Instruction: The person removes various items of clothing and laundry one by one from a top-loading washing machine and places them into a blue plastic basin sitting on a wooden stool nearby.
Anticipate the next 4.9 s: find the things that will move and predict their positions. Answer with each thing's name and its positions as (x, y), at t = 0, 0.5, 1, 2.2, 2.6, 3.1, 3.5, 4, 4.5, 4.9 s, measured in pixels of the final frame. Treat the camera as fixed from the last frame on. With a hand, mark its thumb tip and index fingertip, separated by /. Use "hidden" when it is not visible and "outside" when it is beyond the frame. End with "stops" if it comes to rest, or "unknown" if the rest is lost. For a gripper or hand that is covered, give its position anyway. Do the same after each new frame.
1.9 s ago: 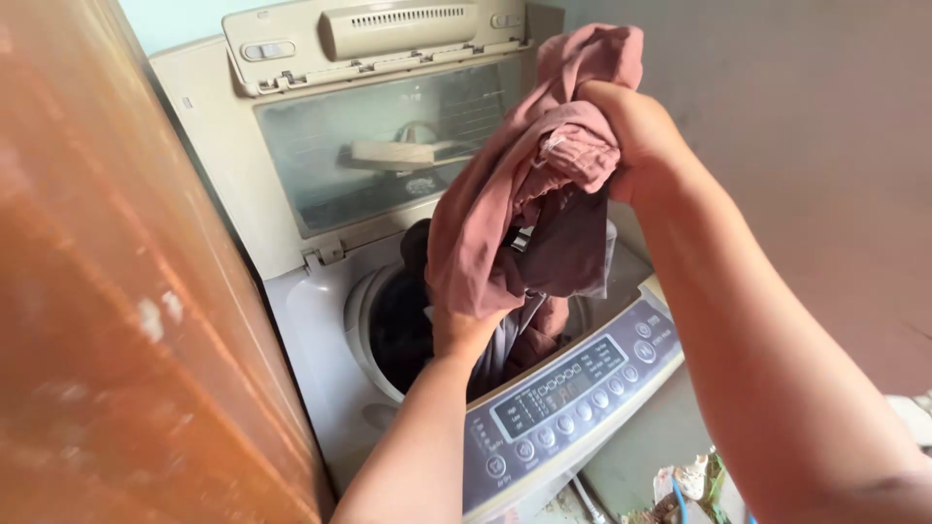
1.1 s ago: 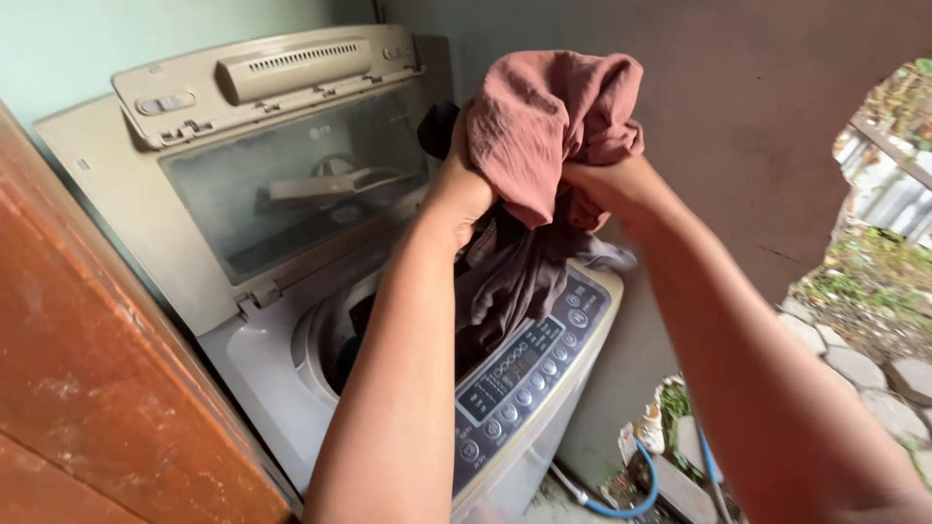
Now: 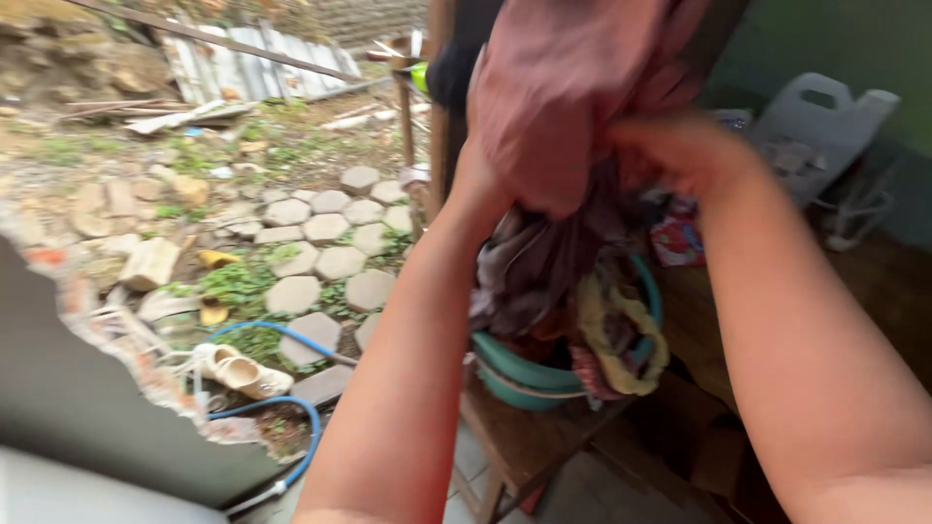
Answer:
dusty pink and grey clothes bundle: (568, 131) (555, 268) (550, 268) (652, 126) (642, 120) (594, 246) (614, 196) (602, 248) (607, 239) (654, 217)
black garment with pale waistband: (454, 73) (476, 215) (484, 221) (558, 97) (539, 205) (528, 178) (540, 170) (568, 142) (573, 138) (566, 121)
left hand: (528, 131)/(507, 102) (525, 288)/(516, 206) (527, 277)/(519, 223) (513, 75)/(496, 39) (518, 220)/(503, 167) (516, 131)/(504, 126) (483, 127)/(465, 128) (573, 66)/(553, 55) (506, 150)/(518, 84) (533, 122)/(517, 99)
right hand: (604, 136)/(606, 151) (582, 299)/(583, 284) (576, 283)/(582, 242) (676, 103)/(668, 108) (644, 92)/(639, 77) (590, 171)/(594, 138) (662, 90)/(641, 105) (555, 147)/(550, 123) (584, 164)/(576, 169) (570, 156)/(561, 146)

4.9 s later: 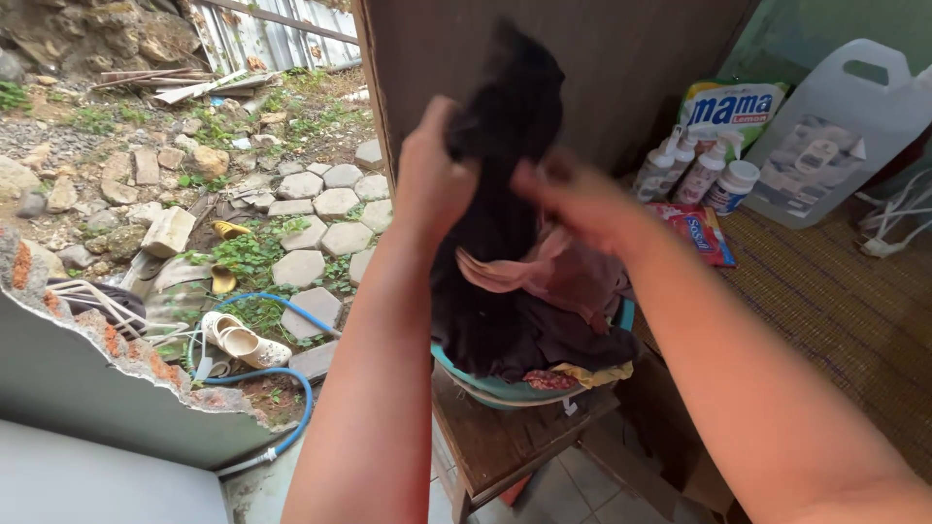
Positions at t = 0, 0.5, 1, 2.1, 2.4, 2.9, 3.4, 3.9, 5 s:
black garment with pale waistband: (502, 146) (509, 113) (508, 150) (532, 150) (537, 150) (559, 245) (545, 345) stops
left hand: (479, 138)/(461, 112) (480, 69)/(457, 56) (446, 59)/(443, 65) (492, 306)/(462, 277) (453, 196)/(441, 174) (517, 291)/(503, 255) (387, 336)/(346, 320) outside outside
right hand: (522, 175)/(515, 161) (510, 183)/(527, 153) (517, 199)/(509, 173) unknown

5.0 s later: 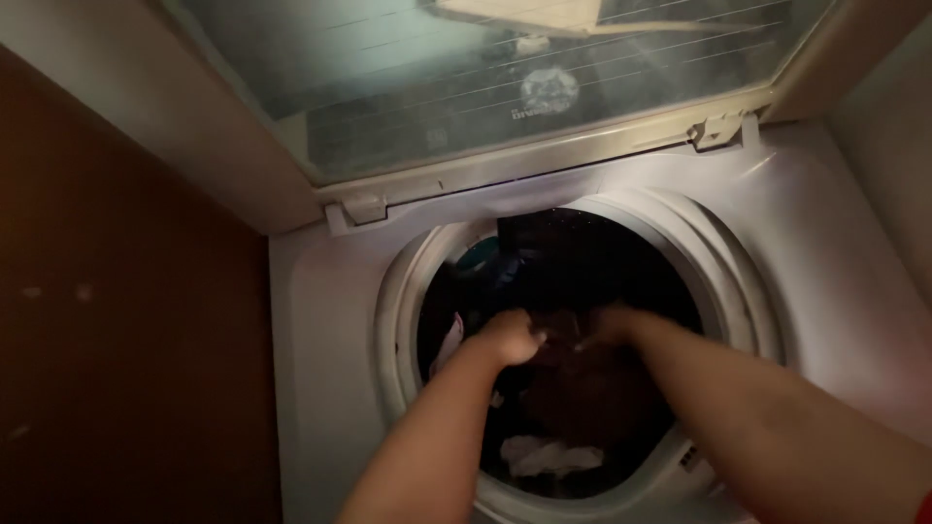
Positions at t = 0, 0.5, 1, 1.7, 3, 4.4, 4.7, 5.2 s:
rust brown and blue clothes bundle: (575, 378) (624, 279) hidden hidden hidden hidden hidden hidden
left hand: (541, 338)/(527, 326) (580, 418)/(525, 323) outside unknown
right hand: (582, 352)/(594, 322) (697, 226)/(707, 224) unknown

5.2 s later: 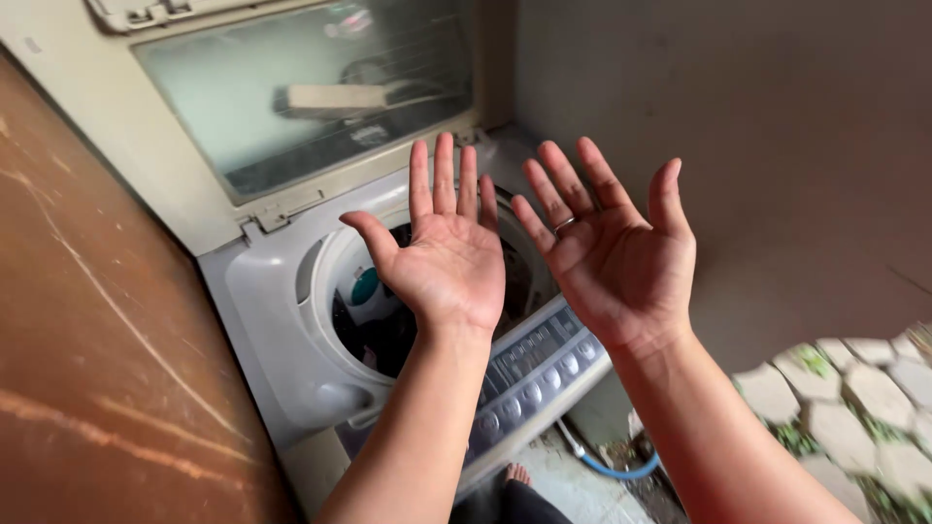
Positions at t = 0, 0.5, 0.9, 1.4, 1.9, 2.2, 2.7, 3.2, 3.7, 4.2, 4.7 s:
black, orange and pink clothes bundle: hidden (448, 360) (448, 360) (426, 344) (434, 315) (427, 200) (739, 102) outside outside outside outside
left hand: (340, 216)/(423, 138) (275, 211)/(319, 176) (335, 254)/(359, 255) (396, 304)/(368, 309) (391, 283)/(383, 295) (395, 162)/(372, 173) (806, 51)/outside outside outside outside outside
right hand: (685, 157)/(584, 141) (420, 138)/(386, 155) (384, 240)/(393, 251) (417, 316)/(419, 300) (399, 258)/(397, 257) (429, 146)/(426, 153) (871, 52)/(835, 77) outside outside outside outside

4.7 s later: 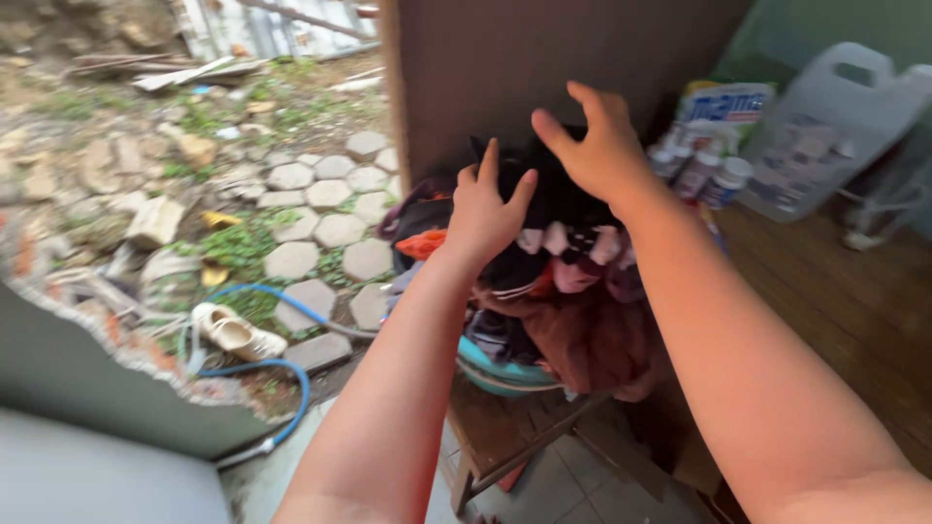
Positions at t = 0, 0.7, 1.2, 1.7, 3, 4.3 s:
pink and dark brown clothes bundle: hidden hidden hidden outside outside (471, 167)
left hand: (531, 181)/(488, 140) outside outside outside outside (437, 143)/(338, 75)
right hand: (535, 132)/(570, 93) outside outside outside outside (571, 15)/(565, 10)

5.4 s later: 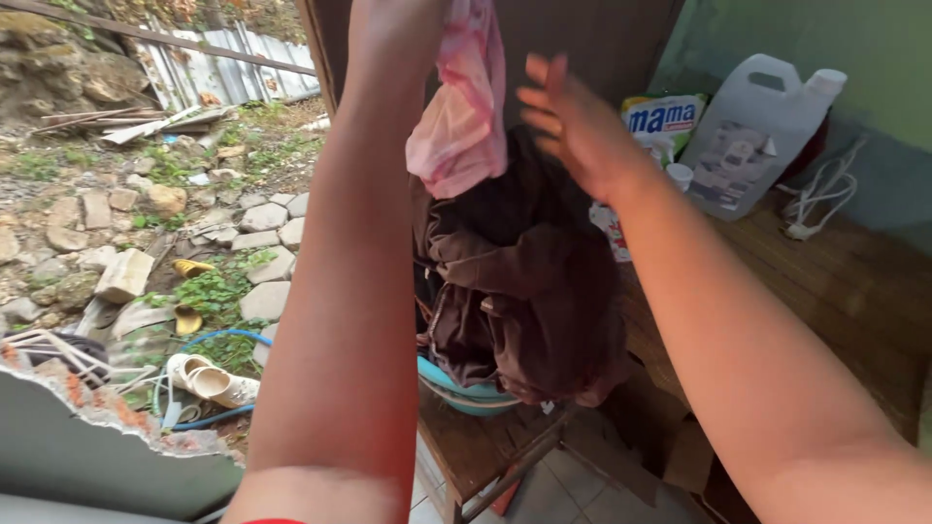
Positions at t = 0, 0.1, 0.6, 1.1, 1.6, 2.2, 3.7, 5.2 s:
pink and dark brown clothes bundle: (463, 124) (469, 128) (427, 202) (416, 332) stops
pale pink and dark grey clothes bundle: hidden hidden hidden hidden hidden outside hidden (410, 172)
left hand: outside/(439, 6) (456, 26)/(444, 25) (406, 199)/(400, 177) outside/(44, 380) outside outside unknown
right hand: (543, 84)/(528, 77) (533, 74)/(534, 42) (435, 176)/(441, 162) (72, 385)/(88, 378) outside outside unknown

